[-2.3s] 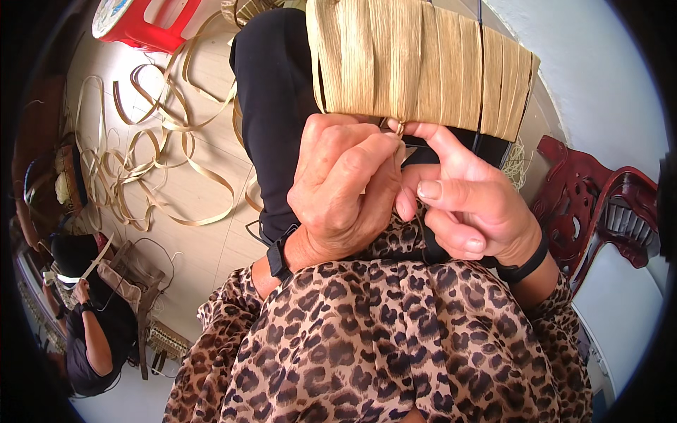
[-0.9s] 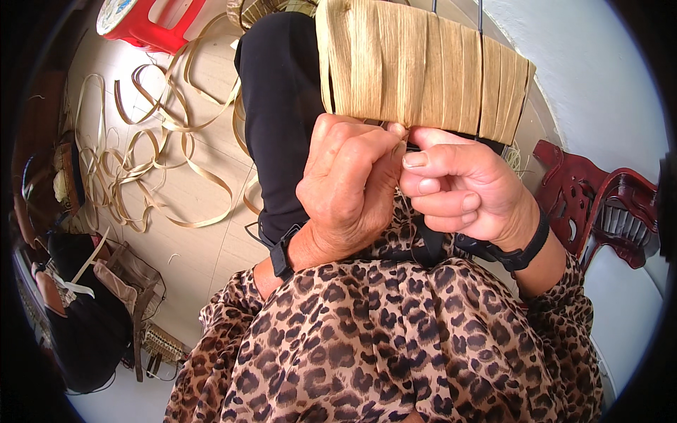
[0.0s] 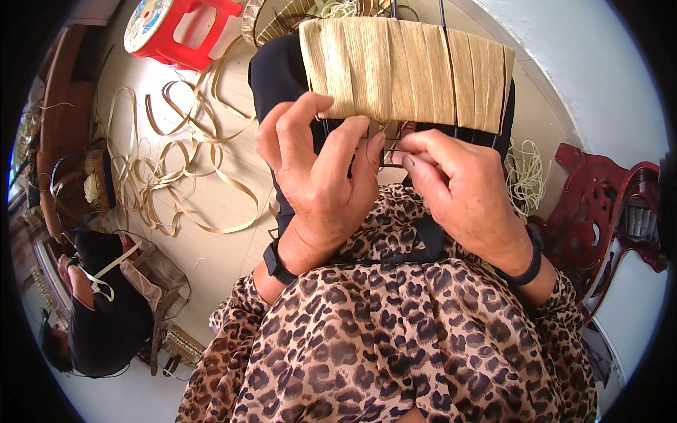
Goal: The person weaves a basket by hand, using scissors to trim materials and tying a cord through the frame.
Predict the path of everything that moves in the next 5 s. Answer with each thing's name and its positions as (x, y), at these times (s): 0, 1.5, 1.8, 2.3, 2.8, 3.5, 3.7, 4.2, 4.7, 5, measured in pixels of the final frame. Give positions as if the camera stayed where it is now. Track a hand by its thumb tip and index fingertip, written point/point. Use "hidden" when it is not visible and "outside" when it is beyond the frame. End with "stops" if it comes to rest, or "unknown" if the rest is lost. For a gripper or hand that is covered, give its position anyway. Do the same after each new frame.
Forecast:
wire basket wrapped in tan strips: (405, 79) (405, 83) (398, 82) (387, 79) (339, 109) (379, 86) (386, 90) (397, 103) (408, 106) (411, 108)
thin dark wire: hidden hidden hidden hidden hidden (329, 100) (367, 102) (424, 109) hidden hidden
left hand: (376, 126)/(367, 111) (352, 135)/(334, 131) (371, 148)/(369, 121) (364, 139)/(357, 109) (359, 133)/(354, 107) (348, 139)/(347, 124) (317, 146)/(319, 125) (324, 162)/(326, 137) (369, 176)/(377, 144) (381, 184)/(401, 155)
right hand: (421, 147)/(413, 135) (431, 160)/(406, 147) (436, 241)/(398, 224) (388, 212)/(402, 195) (318, 73)/(341, 49) (455, 20)/(442, 10) (460, 39)/(451, 35) (421, 56)/(405, 47) (387, 84)/(365, 78) (379, 92)/(365, 90)

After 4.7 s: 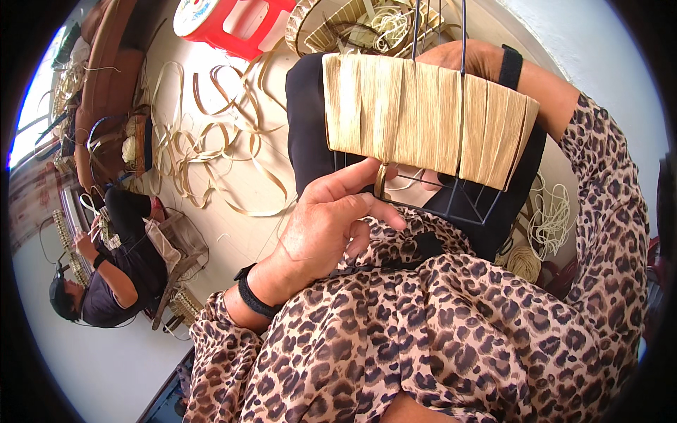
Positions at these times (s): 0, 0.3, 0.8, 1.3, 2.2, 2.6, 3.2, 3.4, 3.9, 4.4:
wire basket wrapped in tan strips: (425, 122) (430, 124) (434, 120) (422, 106) (338, 77) (293, 64) (332, 78) (359, 85) (410, 92) (433, 91)
blue-handled scissors: (501, 240) (501, 240) (501, 240) (501, 240) (501, 240) (501, 240) (500, 239) (500, 242) (548, 230) (487, 186)
left hand: (376, 187)/(393, 156) (387, 197)/(414, 171) (393, 175)/(408, 161) (384, 140)/(394, 155) (264, 110)/(278, 115) (219, 100)/(233, 107) (258, 105)/(274, 111) (285, 111)/(306, 118) (357, 115)/(374, 123) (393, 136)/(405, 132)
right hand: (414, 97)/(397, 89) (407, 105)/(397, 102) (426, 91)/(420, 95) (438, 60)/(435, 66) (524, 106)/(513, 102) (496, 238)/(496, 240) (497, 234)/(502, 233) (497, 236)/(503, 233) (545, 227)/(531, 224) (498, 229)/(463, 242)

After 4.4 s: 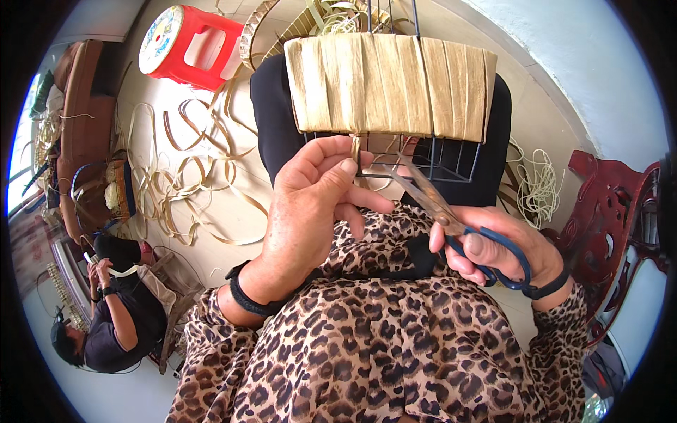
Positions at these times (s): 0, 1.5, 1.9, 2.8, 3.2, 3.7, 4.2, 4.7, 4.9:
wire basket wrapped in tan strips: (389, 90) (410, 85) (409, 84) (400, 82) stops
blue-handled scissors: (457, 229) (427, 201) (425, 197) (410, 196) (404, 191) stops
left hand: (355, 144)/(367, 134) (403, 143)/(408, 132) (401, 144)/(408, 132) (384, 144)/(394, 116) (371, 111)/(381, 121) (376, 116)/(386, 118) (351, 193)/(367, 181) (425, 171)/(430, 143) (419, 167)/(422, 162)
right hand: (479, 230)/(446, 239) (430, 166)/(433, 212) (432, 153)/(424, 200) (408, 160)/(403, 209) (393, 155)/(388, 206) (391, 170)/(388, 195) (385, 171)/(385, 195) (393, 164)/(395, 189) (397, 159)/(398, 187)

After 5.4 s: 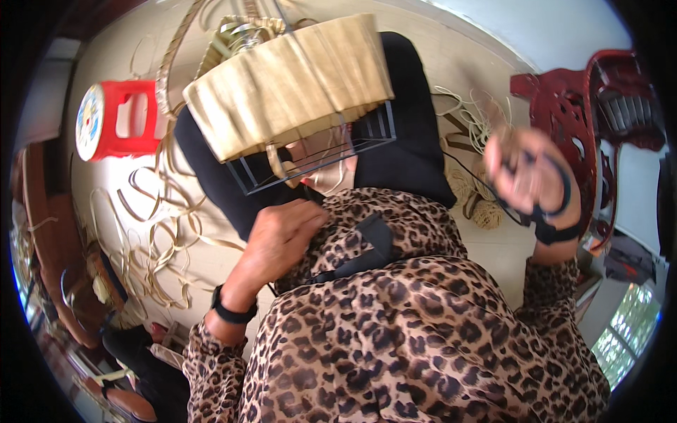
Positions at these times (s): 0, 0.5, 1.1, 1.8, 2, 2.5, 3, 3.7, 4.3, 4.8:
wire basket wrapped in tan strips: (291, 93) (291, 93) (291, 93) (291, 93) (301, 93) (290, 93) (282, 96) (262, 95) (284, 99) (302, 95)
blue-handled scissors: (516, 164) (418, 144) hidden hidden hidden hidden hidden (452, 106) stops
thin dark wire: hidden hidden hidden (307, 76) hidden hidden hidden hidden (459, 65) (463, 46)
left hand: (325, 209)/(326, 210) (165, 282)/(189, 288) (114, 299)/(135, 316) (230, 86)/(264, 70) (274, 142)/(256, 143) (280, 141)/(272, 157) (259, 150)/(257, 158) (235, 158)/(239, 163) (260, 153)/(264, 160) (191, 93)/(185, 80)
right hand: (509, 162)/(495, 164) (413, 136)/(426, 134) (398, 113)/(402, 111) (478, 58)/(371, 68) (591, 34)/(558, 6) (515, 42)/(491, 33) (499, 54)/(479, 49) (511, 98)/(497, 92) (511, 78)/(495, 67) (514, 64)/(500, 54)

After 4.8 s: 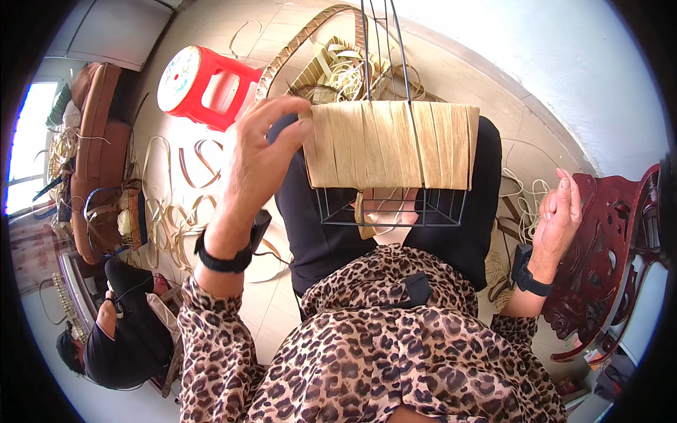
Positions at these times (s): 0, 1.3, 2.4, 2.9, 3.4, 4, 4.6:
wire basket wrapped in tan strips: (391, 148) (330, 157) (336, 211) (356, 213) (304, 202) (302, 169) (424, 144)
short cream cord: (501, 192) (501, 192) hidden hidden (494, 203) (517, 146) (565, 177)
left hand: (311, 110)/(307, 96) (262, 96)/(272, 103) (261, 140)/(269, 140) (273, 142)/(284, 145) (234, 125)/(247, 126) (251, 102)/(266, 95) (473, 217)/(480, 113)
right hand: (568, 172)/(559, 160) (514, 168)/(508, 164) (393, 71)/(383, 75) (411, 69)/(403, 65) (461, 184)/(460, 182) (512, 152)/(509, 153) (553, 178)/(548, 165)

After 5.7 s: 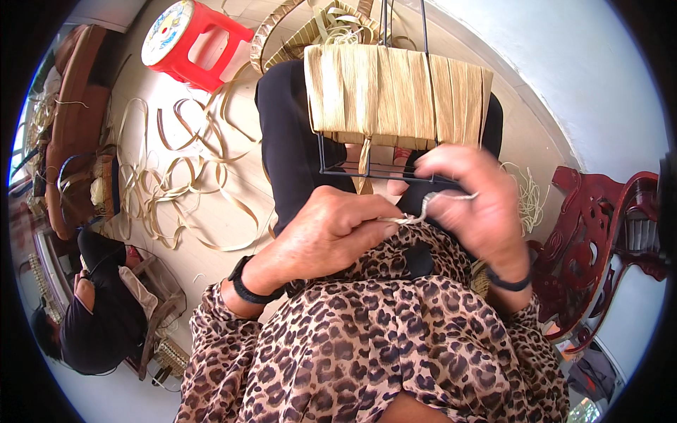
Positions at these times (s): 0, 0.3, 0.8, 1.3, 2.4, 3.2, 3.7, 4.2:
wire basket wrapped in tan strips: (400, 100) (400, 100) (400, 100) (400, 100) (400, 100) (399, 87) (392, 89) (391, 85)
short cream cord: (425, 207) (400, 202) (377, 200) (387, 196) (374, 178) (429, 138) (442, 132) (393, 150)
left hand: (395, 221)/(402, 211) (375, 211)/(378, 201) (383, 199)/(388, 199) (371, 197)/(373, 195) (389, 172)/(394, 162) (371, 125)/(395, 135) (348, 125)/(371, 135) (345, 127)/(374, 131)
right hand: (432, 189)/(437, 151) (442, 188)/(433, 173) (397, 192)/(395, 175) (414, 182)/(405, 164) (405, 179)/(408, 167) (459, 133)/(467, 130) (467, 133)/(476, 132) (430, 142)/(438, 142)

